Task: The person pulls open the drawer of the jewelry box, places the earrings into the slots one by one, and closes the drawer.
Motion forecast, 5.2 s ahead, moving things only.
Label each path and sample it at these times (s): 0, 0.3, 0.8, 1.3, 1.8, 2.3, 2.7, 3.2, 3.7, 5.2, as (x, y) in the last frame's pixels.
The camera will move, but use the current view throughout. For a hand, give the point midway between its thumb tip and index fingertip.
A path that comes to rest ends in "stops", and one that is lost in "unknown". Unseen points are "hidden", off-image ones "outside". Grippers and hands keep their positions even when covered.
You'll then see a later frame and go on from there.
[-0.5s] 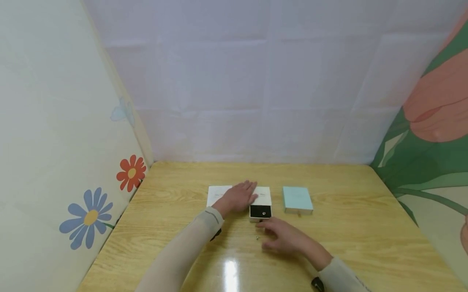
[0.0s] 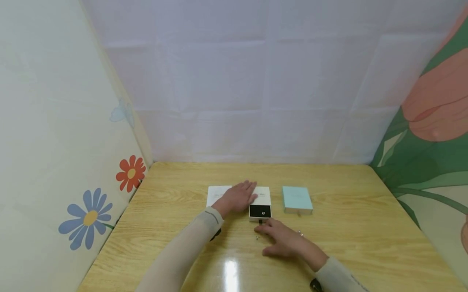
small silver ring-shaped earring: (257, 238) (257, 238) (257, 238) (258, 239) hidden hidden hidden hidden hidden (255, 219)
right hand: (262, 245) (261, 246) (261, 244) (261, 243) (263, 245) (262, 243) (261, 242) (263, 242) (262, 237) (260, 224)

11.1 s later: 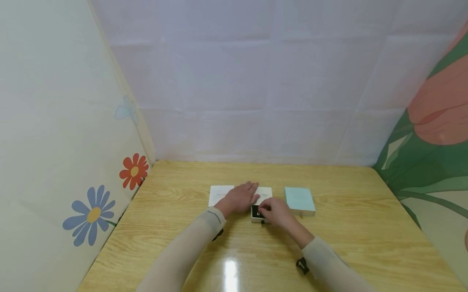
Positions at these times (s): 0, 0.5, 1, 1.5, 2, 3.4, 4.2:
right hand: (263, 212) (269, 221) (268, 229) (264, 227) (264, 227) (263, 218) (263, 215)

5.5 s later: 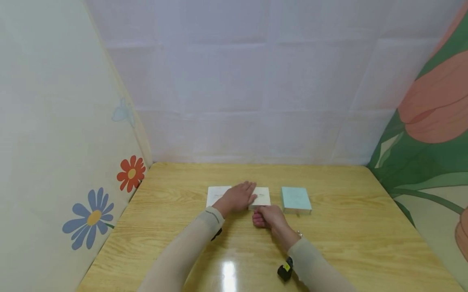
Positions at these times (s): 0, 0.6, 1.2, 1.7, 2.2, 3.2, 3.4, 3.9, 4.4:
right hand: (260, 213) (265, 214) (290, 212) (305, 215) (307, 218) (303, 216) stops

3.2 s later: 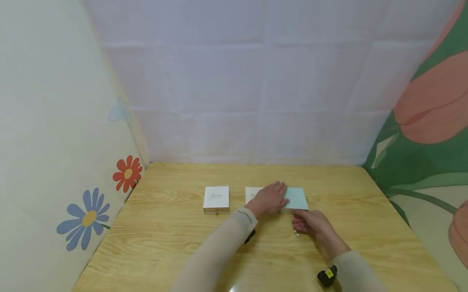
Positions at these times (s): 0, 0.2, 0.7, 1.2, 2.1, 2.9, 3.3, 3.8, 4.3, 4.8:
right hand: (299, 216) (298, 216) (298, 218) (298, 219) (300, 224) (300, 229) (301, 231) (301, 233) stops

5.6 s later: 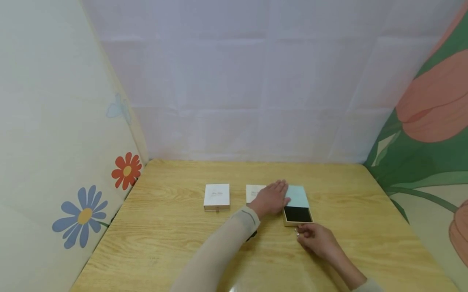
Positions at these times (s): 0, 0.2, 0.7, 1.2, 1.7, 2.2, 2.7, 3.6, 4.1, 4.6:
small shiny stud earring: (298, 234) (298, 234) (298, 234) (298, 234) (296, 236) (298, 236) (299, 231) (295, 217) (292, 211) (290, 213)
right hand: (302, 238) (302, 238) (303, 237) (301, 237) (300, 240) (302, 241) (304, 238) (301, 219) (298, 215) (296, 216)

